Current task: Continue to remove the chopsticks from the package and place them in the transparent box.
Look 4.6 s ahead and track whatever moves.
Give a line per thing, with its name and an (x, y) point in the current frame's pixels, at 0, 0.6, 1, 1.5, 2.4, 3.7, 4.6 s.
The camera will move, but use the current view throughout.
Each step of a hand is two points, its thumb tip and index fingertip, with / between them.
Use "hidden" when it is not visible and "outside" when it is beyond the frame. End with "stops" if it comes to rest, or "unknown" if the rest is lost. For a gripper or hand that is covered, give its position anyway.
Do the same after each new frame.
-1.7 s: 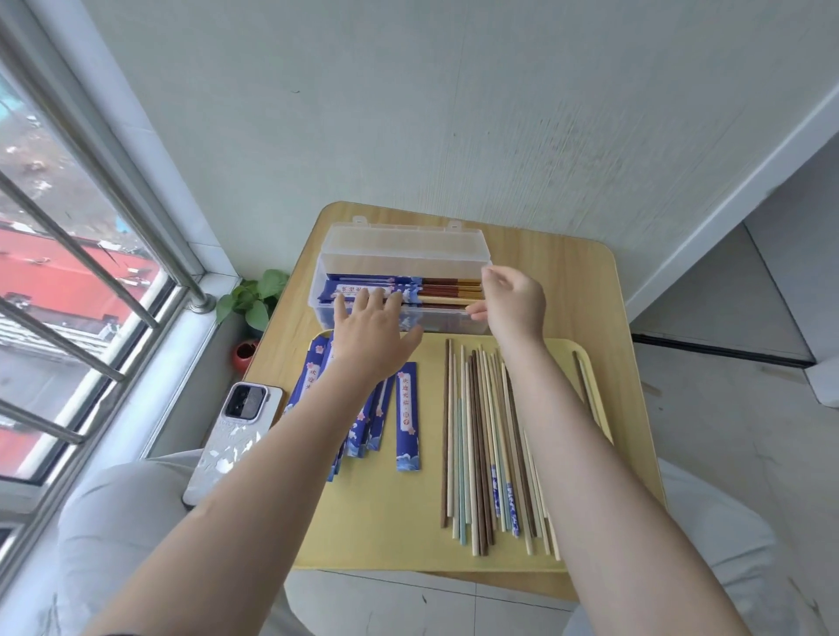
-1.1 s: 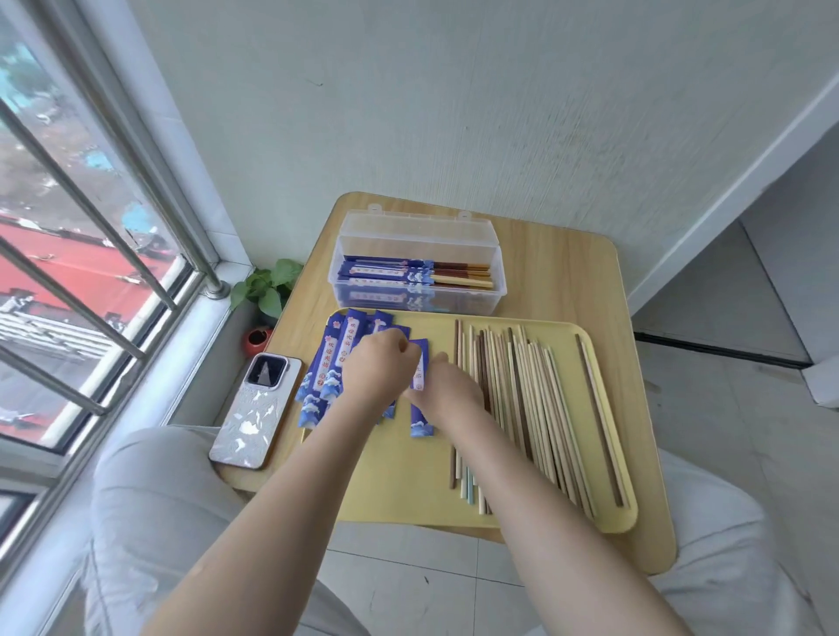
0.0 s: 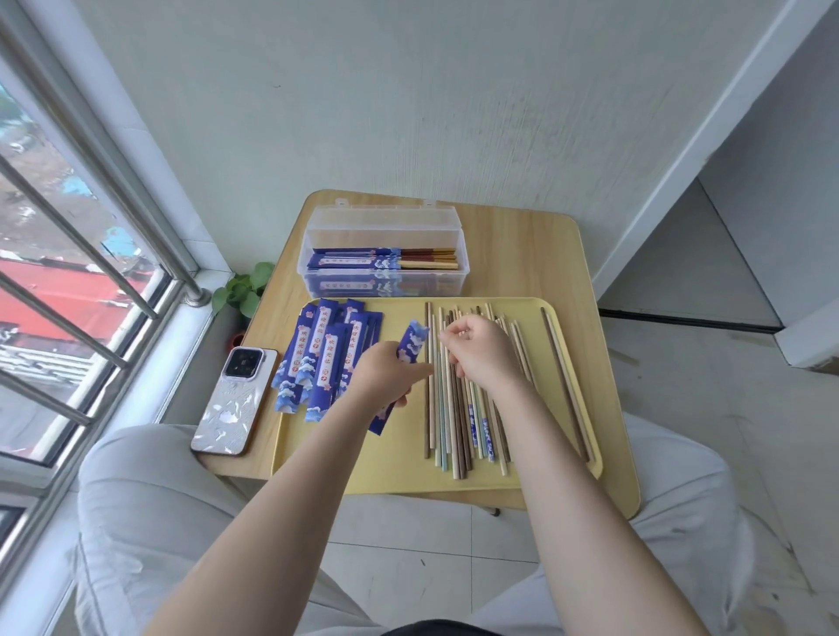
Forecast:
blue paper chopstick sleeve: (401, 367) (389, 390) (389, 392) (399, 391) (403, 384) (396, 394) (396, 409)
light wooden chopstick: (433, 378) (423, 377) (431, 365) (447, 289) (426, 322) (398, 332) (427, 341)
light wooden chopstick: hidden hidden hidden hidden hidden (446, 359) (494, 278)
left hand: (425, 367)/(409, 374) (400, 380)/(394, 384) (410, 383)/(397, 384) (431, 374)/(417, 381) (429, 369)/(416, 377) (414, 365)/(412, 370) (411, 355)/(423, 369)
right hand: (444, 330)/(445, 334) (422, 373)/(434, 370) (432, 369)/(434, 377) (453, 302)/(448, 305) (447, 302)/(458, 288) (449, 344)/(447, 339) (490, 282)/(483, 288)

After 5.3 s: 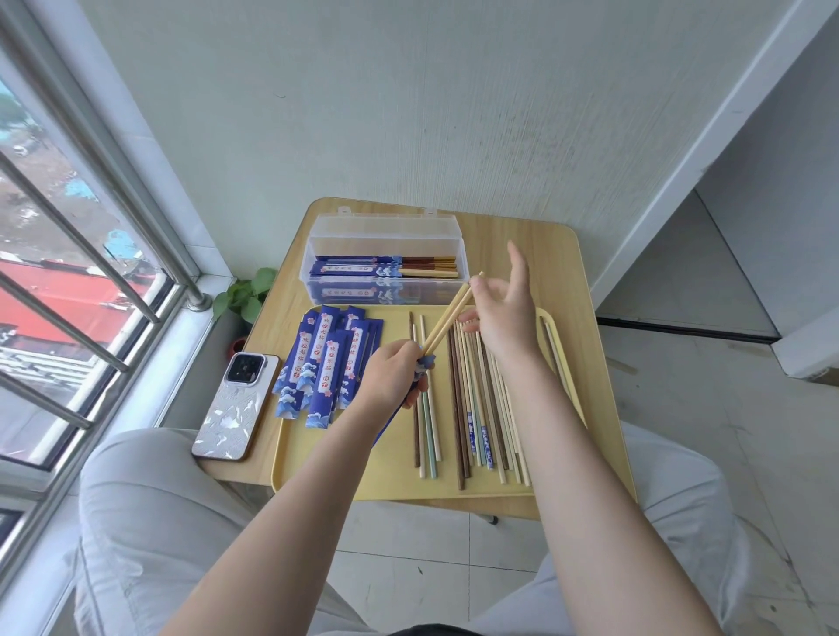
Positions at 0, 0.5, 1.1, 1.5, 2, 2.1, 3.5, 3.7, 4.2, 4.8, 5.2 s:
blue paper chopstick sleeve: (402, 397) (381, 283) (359, 254) stops
blue paper chopstick sleeve: hidden hidden hidden hidden hidden hidden (406, 312) (420, 335) (395, 388) (385, 394) (386, 392)
light wooden chopstick: (430, 338) (434, 272) (409, 243) hidden hidden hidden hidden hidden hidden hidden hidden
light wooden chopstick: (437, 337) (437, 276) (411, 247) hidden hidden hidden hidden hidden hidden hidden hidden
mint green chopstick: (429, 422) (429, 422) (429, 422) (429, 422) (429, 422) (429, 422) (429, 422) (429, 422) (429, 422) (432, 406) (444, 361)
left hand: (414, 356)/(427, 370) (412, 271)/(407, 256) (389, 274)/(376, 252) (365, 322)/(361, 316) (353, 358)/(361, 332) (357, 360)/(360, 332) (379, 325)/(372, 337) (429, 350)/(422, 320) (406, 364)/(412, 375) (396, 371)/(398, 376) (400, 372)/(399, 378)
right hand: (480, 279)/(508, 247) (498, 261)/(493, 259) (465, 246)/(468, 234) (408, 326)/(402, 321) (419, 363)/(409, 339) (418, 363)/(410, 339) (450, 327)/(444, 336) (442, 338)/(438, 347) (431, 384)/(431, 388) (423, 378)/(436, 388) (443, 345)/(430, 337)

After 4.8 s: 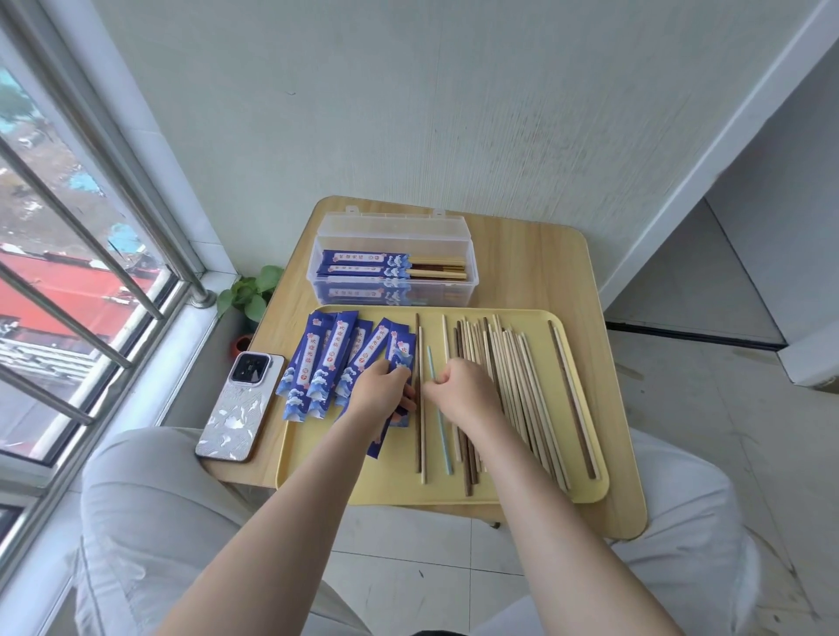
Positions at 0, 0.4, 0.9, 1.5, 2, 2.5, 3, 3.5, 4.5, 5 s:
blue paper chopstick sleeve: (392, 397) (393, 396) (404, 389) (416, 383) (410, 373) (418, 376) (420, 377) (419, 384) (406, 363) (399, 318)
mint green chopstick: (439, 410) (452, 366) (489, 285) (433, 352) (420, 359) (429, 361) (431, 364) (433, 365) (418, 334) (415, 298)
mint green chopstick: hidden hidden hidden hidden hidden (468, 415) (455, 417) (459, 397) (438, 290) (420, 299)
left hand: (403, 374)/(404, 380) (407, 376)/(406, 382) (437, 378)/(415, 382) (444, 370)/(428, 378) (415, 382)/(409, 384) (423, 383)/(419, 389) (429, 387)/(423, 389) (431, 391)/(425, 392) (435, 359)/(415, 370) (423, 310)/(406, 327)
right hand: (431, 382)/(444, 393) (452, 350)/(439, 341) (470, 304)/(459, 312) (477, 325)/(471, 334) (485, 385)/(482, 382) (461, 387)/(470, 390) (460, 399)/(467, 400) (459, 377)/(461, 381) (427, 297)/(435, 286) (428, 277)/(413, 278)

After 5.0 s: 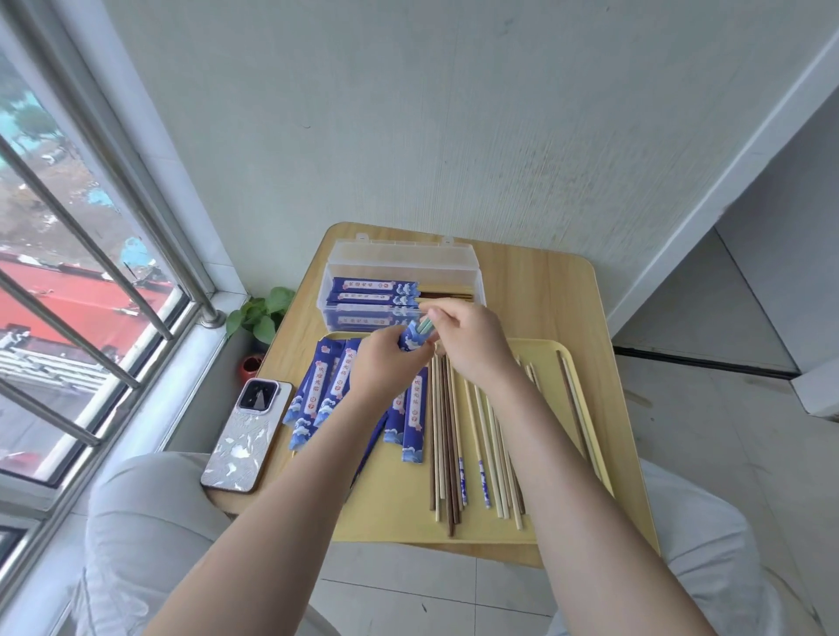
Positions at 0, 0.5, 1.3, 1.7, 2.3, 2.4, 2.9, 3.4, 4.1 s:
blue paper chopstick sleeve: (406, 348) (401, 277) (374, 287) stops
blue paper chopstick sleeve: hidden (399, 391) (398, 373) (403, 360) (451, 363) (437, 377) (401, 403) (402, 424) (395, 431)
mint green chopstick: (422, 328) (433, 276) (411, 288) (411, 288) hidden hidden hidden hidden hidden
mint green chopstick: (427, 329) (435, 279) (414, 291) (414, 291) hidden hidden hidden hidden hidden
pale bamboo chopstick: (454, 427) (454, 427) (454, 427) (454, 427) (454, 427) (454, 427) (454, 427) (438, 428) (459, 391)
left hand: (430, 340)/(413, 357) (398, 319)/(381, 285) (402, 398)/(394, 371) (404, 369)/(397, 367) (411, 357)/(428, 357) (435, 360)/(439, 359) (411, 384)/(411, 394) (411, 395)/(406, 412) (412, 405)/(416, 395)
right hand: (436, 309)/(421, 309) (459, 277)/(458, 278) (407, 416)/(423, 393) (434, 386)/(428, 380) (438, 374)/(444, 399) (428, 381)/(434, 412) (443, 417)/(443, 423) (435, 418)/(440, 422) (454, 378)/(450, 367)

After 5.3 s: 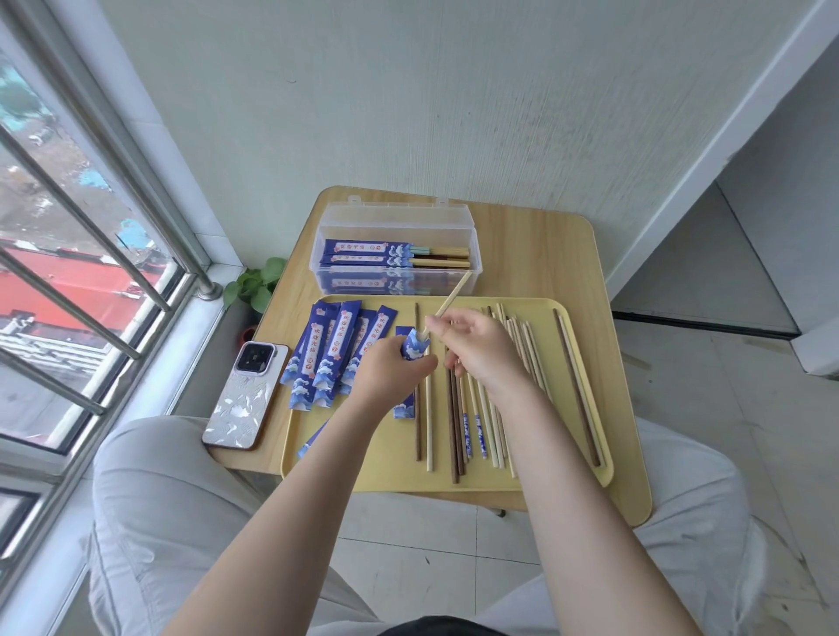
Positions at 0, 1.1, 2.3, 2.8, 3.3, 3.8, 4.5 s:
blue paper chopstick sleeve: (409, 361) (388, 400) (414, 362) (404, 386) (405, 384) (407, 371) (392, 258)
pale bamboo chopstick: (437, 316) (409, 339) (424, 292) (440, 349) (439, 349) (440, 327) (441, 259)
pale bamboo chopstick: (430, 396) (437, 391) (439, 326) (522, 301) (499, 306) (445, 331) (442, 263)
left hand: (430, 359)/(414, 368) (396, 361)/(396, 360) (421, 325)/(424, 334) (412, 358)/(422, 370) (414, 355)/(425, 368) (411, 348)/(426, 349) (402, 248)/(403, 232)
right hand: (428, 318)/(435, 316) (441, 379)/(446, 379) (453, 325)/(442, 325) (547, 288)/(521, 289) (514, 289)/(497, 286) (430, 329)/(455, 314) (508, 259)/(495, 252)

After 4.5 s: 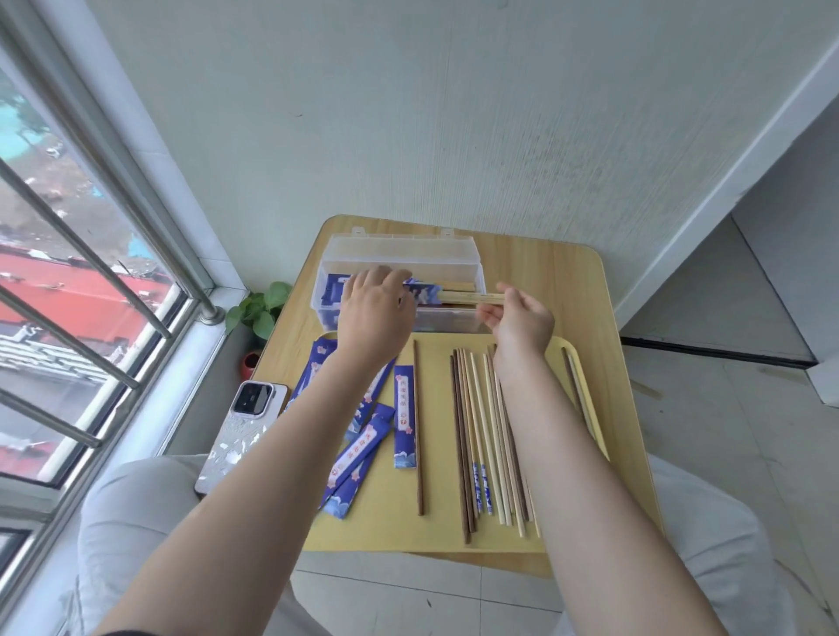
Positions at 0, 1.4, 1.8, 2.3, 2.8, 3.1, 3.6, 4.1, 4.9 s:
blue paper chopstick sleeve: (393, 292) (367, 285) stops
blue paper chopstick sleeve: (405, 414) (399, 394) (429, 390) (419, 419) (417, 425) (418, 435) (406, 431) (422, 417) (394, 444)
pale bamboo chopstick: (443, 295) (413, 284) stops
pale bamboo chopstick: (444, 300) (414, 291) stops
chopstick with blue patterned end: (480, 435) (480, 435) (480, 435) (475, 434) (470, 432) (477, 393) (515, 344) (498, 361) (414, 383)
chopstick with blue patterned end: (472, 435) (472, 435) (472, 435) (472, 435) (472, 435) (472, 435) (472, 435) (472, 435) (449, 437)
left hand: (403, 287)/(404, 269) (367, 414)/(371, 413) (428, 409)/(436, 356) (437, 415)/(419, 431) (429, 423)/(415, 431) (429, 396)/(432, 405) (439, 418)/(423, 424) (447, 419)/(430, 430) (419, 406)/(423, 404)
right hand: (512, 298)/(499, 292) (401, 436)/(420, 414) (440, 384)/(441, 405) (471, 424)/(482, 438) (445, 427)/(462, 440) (478, 399)/(464, 380) (508, 338)/(488, 350) (482, 360)/(468, 376) (454, 419)/(463, 419)

